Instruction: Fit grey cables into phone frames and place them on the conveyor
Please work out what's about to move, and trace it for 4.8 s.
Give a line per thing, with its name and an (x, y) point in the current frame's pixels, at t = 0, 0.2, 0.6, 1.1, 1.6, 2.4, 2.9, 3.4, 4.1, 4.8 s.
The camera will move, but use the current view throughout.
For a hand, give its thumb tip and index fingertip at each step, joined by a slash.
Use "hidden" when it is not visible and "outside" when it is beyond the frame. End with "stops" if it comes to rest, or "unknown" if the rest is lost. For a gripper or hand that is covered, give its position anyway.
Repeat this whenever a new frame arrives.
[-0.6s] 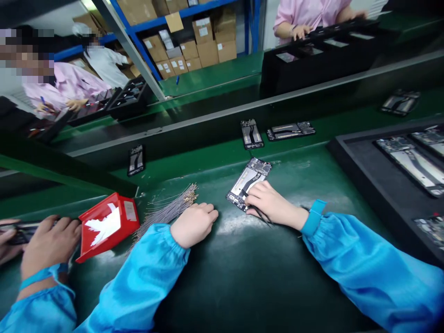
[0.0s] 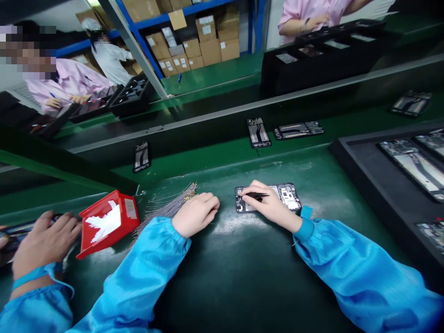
black phone frame: (268, 198) (267, 198) (267, 198) (267, 198) (267, 198) (267, 198) (267, 198) (267, 198) (267, 198) (249, 200)
black tweezers: (255, 195) (255, 192) (250, 190) (254, 194) (254, 194) (255, 194) (255, 193) (254, 194) (248, 203) (307, 206)
left hand: (215, 211)/(216, 213) (206, 220)/(207, 222) (225, 207)/(227, 209) (231, 201)/(230, 204) (234, 203)/(233, 206) (234, 204)/(232, 208) (234, 204)/(232, 208) (234, 203)/(232, 207) (234, 204)/(231, 207) (258, 218)/(255, 219)
right hand: (245, 196)/(241, 197) (246, 194)/(245, 199) (245, 196)/(241, 193) (244, 198)/(244, 197) (244, 198)/(244, 199) (243, 198)/(243, 198) (243, 198)/(243, 198) (243, 199)/(243, 199) (240, 204)/(240, 206) (288, 205)/(287, 205)

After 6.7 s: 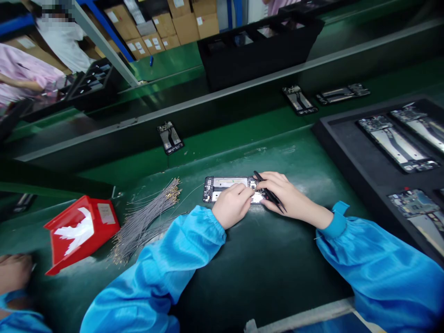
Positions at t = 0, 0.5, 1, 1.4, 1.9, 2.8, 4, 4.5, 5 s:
black phone frame: (234, 191) (234, 190) (234, 189) (234, 190) (233, 190) (231, 191) (234, 189) (239, 173) (242, 111)
black phone frame: (299, 100) (299, 100) (299, 100) (299, 100) (299, 100) (299, 100) (299, 100) (336, 78) (308, 107)
black tweezers: (269, 192) (269, 189) (264, 187) (264, 186) (262, 186) (254, 184) hidden hidden hidden
left hand: (251, 197)/(253, 196) (251, 207)/(259, 206) (249, 208)/(256, 205) (241, 203)/(250, 204) (240, 203)/(250, 205) (237, 203)/(246, 207) (237, 207)/(244, 198) (247, 199)/(253, 174) (237, 116)/(233, 115)
right hand: (262, 200)/(255, 190) (263, 199)/(256, 187) (264, 198)/(254, 187) (259, 199)/(255, 186) (258, 199)/(253, 185) (250, 200)/(249, 185) (276, 125)/(284, 115) (326, 102)/(349, 94) unknown

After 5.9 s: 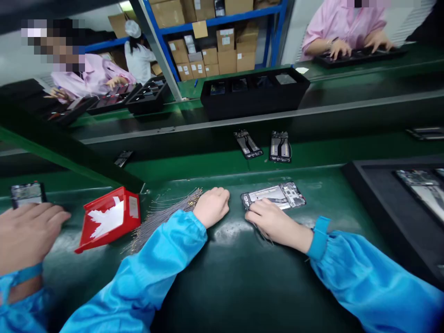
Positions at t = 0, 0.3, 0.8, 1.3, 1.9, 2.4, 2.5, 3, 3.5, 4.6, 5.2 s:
black phone frame: (273, 198) (275, 207) (275, 206) (275, 206) (275, 206) (275, 206) (275, 206) (275, 206) (255, 208) stops
black tweezers: (262, 231) (259, 208) (265, 204) (265, 202) (266, 203) (264, 206) (261, 210) (337, 201) (314, 219) (310, 216) (310, 217)
left hand: (225, 201)/(226, 202) (238, 207)/(240, 210) (240, 210)/(241, 214) (241, 210)/(241, 215) (242, 210)/(242, 215) (241, 210)/(241, 215) (242, 211)/(242, 215) (244, 218)/(245, 218) (261, 227)/(259, 227) (266, 224)/(265, 226) (266, 224)/(264, 226)
right hand: (254, 218)/(251, 221) (252, 211)/(247, 208) (255, 206)/(254, 203) (255, 205)/(255, 205) (255, 205)/(254, 206) (255, 208)/(254, 209) (253, 211)/(252, 213) (315, 197)/(317, 199) (294, 216)/(292, 218) (292, 217)/(292, 218) (291, 219)/(291, 219)

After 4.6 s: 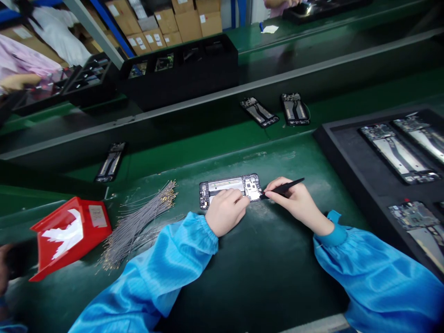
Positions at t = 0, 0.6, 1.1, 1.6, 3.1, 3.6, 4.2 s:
black tweezers: (284, 188) (284, 188) (280, 201) (266, 186) (263, 184) (258, 184) (259, 184)
left hand: (245, 203)/(245, 205) (245, 203)/(244, 205) (246, 202)/(246, 202) (245, 196)/(250, 193) (239, 203)/(249, 202) stops
right hand: (267, 192)/(268, 192) (267, 194)/(268, 194) (265, 200)/(265, 202) (259, 195)/(250, 185) stops

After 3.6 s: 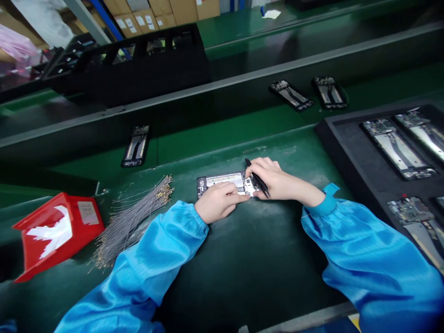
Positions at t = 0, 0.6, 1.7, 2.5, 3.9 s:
black tweezers: (257, 179) (258, 179) (254, 178) (249, 181) (238, 173)
left hand: (237, 200)/(249, 199) (237, 199)/(247, 199) (235, 199)/(245, 200) (234, 195)/(237, 197) (235, 202)/(237, 205)
right hand: (257, 191)/(248, 178) (257, 191)/(248, 178) (249, 193)/(246, 178) (245, 192)/(242, 180) (243, 193)/(235, 181)

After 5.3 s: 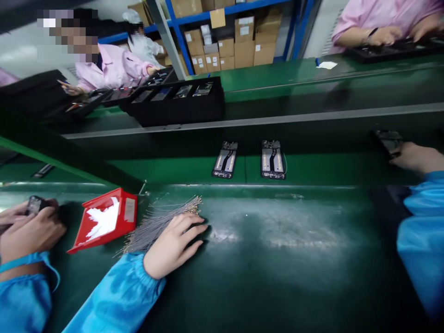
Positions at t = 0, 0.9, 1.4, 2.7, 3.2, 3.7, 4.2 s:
black phone frame: hidden (318, 180) (268, 250) (263, 235) stops
black tweezers: hidden hidden (247, 237) (252, 219) (251, 220) (249, 232) (321, 244)
left hand: (199, 238)/(208, 227) (227, 236)/(228, 238) (222, 225)/(223, 226) (228, 222)/(228, 226) (228, 222)/(228, 226) (225, 222)/(227, 223) (256, 256)/(252, 255)

